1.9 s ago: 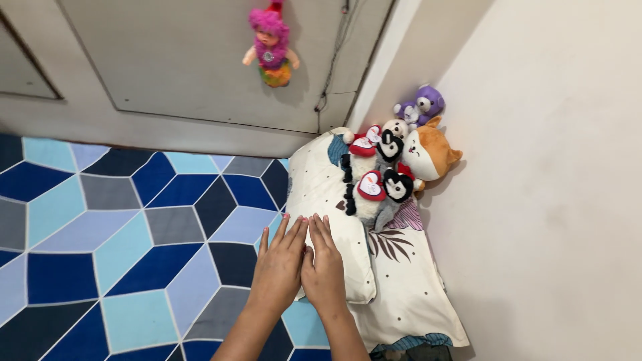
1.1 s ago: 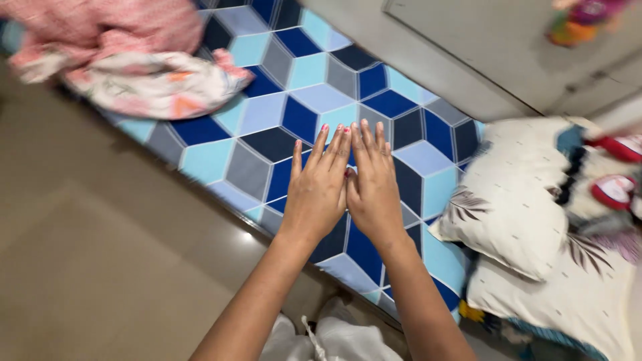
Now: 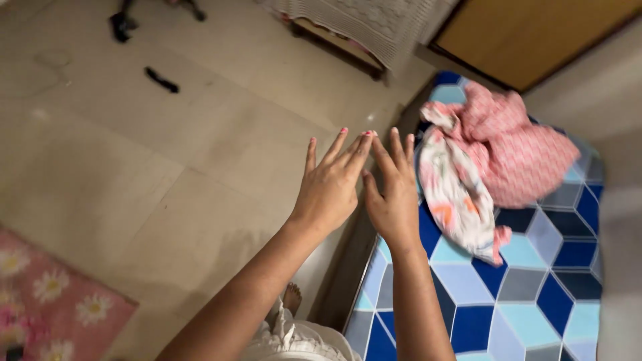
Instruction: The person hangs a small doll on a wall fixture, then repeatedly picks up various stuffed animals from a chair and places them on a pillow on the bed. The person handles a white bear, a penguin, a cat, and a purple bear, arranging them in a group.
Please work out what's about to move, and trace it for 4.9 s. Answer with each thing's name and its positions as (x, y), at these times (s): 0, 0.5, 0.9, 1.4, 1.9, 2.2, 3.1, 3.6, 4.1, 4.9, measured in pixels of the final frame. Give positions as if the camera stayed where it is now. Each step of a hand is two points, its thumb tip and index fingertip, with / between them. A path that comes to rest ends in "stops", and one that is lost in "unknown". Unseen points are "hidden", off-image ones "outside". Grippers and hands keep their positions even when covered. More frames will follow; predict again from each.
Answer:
left hand: (350, 175)/(367, 132) (262, 102)/(262, 57) (213, 36)/outside outside outside outside outside outside outside outside
right hand: (367, 174)/(374, 136) (278, 99)/(269, 55) (220, 34)/outside outside outside outside outside outside outside outside

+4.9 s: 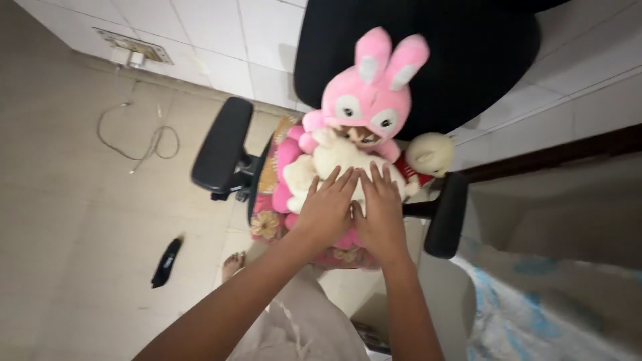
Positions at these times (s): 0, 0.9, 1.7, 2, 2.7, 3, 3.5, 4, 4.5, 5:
cream teddy bear in red outfit: (423, 163) (432, 156) (433, 155) (438, 143) (448, 102) (370, 126) (103, 251) outside outside hidden
left hand: (348, 208)/(355, 169) (426, 173)/(437, 147) (420, 177)/(435, 147) (425, 182)/(441, 138) (441, 120)/(412, 68) (358, 134)/(344, 101) (111, 242)/(80, 193) outside outside unknown
right hand: (355, 204)/(361, 169) (425, 163)/(437, 133) (422, 169)/(435, 136) (435, 153)/(447, 129) (455, 88)/(505, 20) (371, 120)/(380, 45) (112, 256)/(93, 153) outside outside outside

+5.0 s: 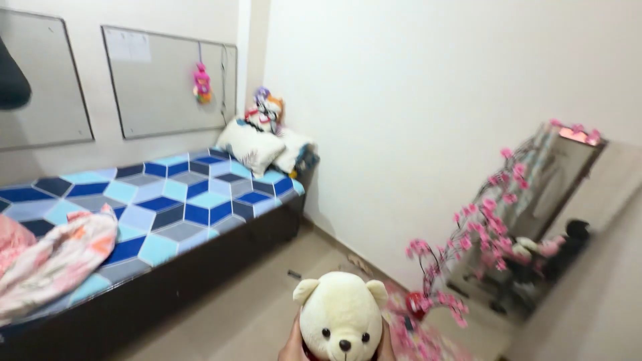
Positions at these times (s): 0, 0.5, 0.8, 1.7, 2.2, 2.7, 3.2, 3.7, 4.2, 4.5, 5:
cream teddy bear in red outfit: (341, 326) (301, 216) (302, 164) (292, 107) (295, 110) (309, 112) (300, 105) (295, 113) (291, 117) (292, 116) (285, 105)
orange and white plush cat: (274, 108) (274, 108) (274, 108) (274, 108) (274, 108) (274, 108) (274, 108) (274, 108) (275, 105) (276, 101) (269, 71)
left hand: (342, 346)/(311, 291) (305, 222)/(287, 194) (305, 167)/(287, 145) (293, 108)/(278, 98) (296, 113)/(288, 111) (308, 112)/(301, 110) (295, 110)/(291, 106) (285, 109)/(281, 104) (282, 106)/(281, 104) (279, 99)/(279, 99) (266, 69)/(268, 67)
right hand: (350, 341)/(370, 307) (298, 230)/(323, 199) (301, 171)/(318, 153) (292, 113)/(302, 99) (295, 116)/(301, 107) (310, 123)/(313, 123) (298, 114)/(303, 112) (291, 118)/(298, 117) (289, 123)/(296, 121) (290, 123)/(297, 121) (286, 109)/(290, 107)

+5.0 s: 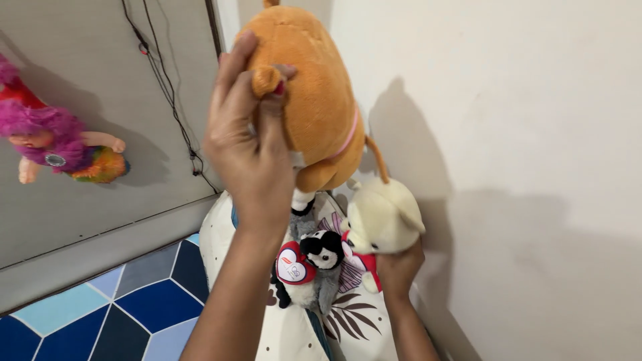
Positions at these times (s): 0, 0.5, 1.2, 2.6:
cream teddy bear in red outfit: (379, 229) (344, 182) (345, 182) (340, 190)
orange and white plush cat: (301, 100) (281, 196) (286, 195) (387, 249)
left hand: (273, 97)/(290, 83) (262, 180)/(269, 170) (274, 186)/(282, 174) (335, 270)/(334, 227)
right hand: (380, 232)/(398, 217) (334, 191)/(356, 174) (335, 205)/(367, 188) (384, 273)/(400, 256)

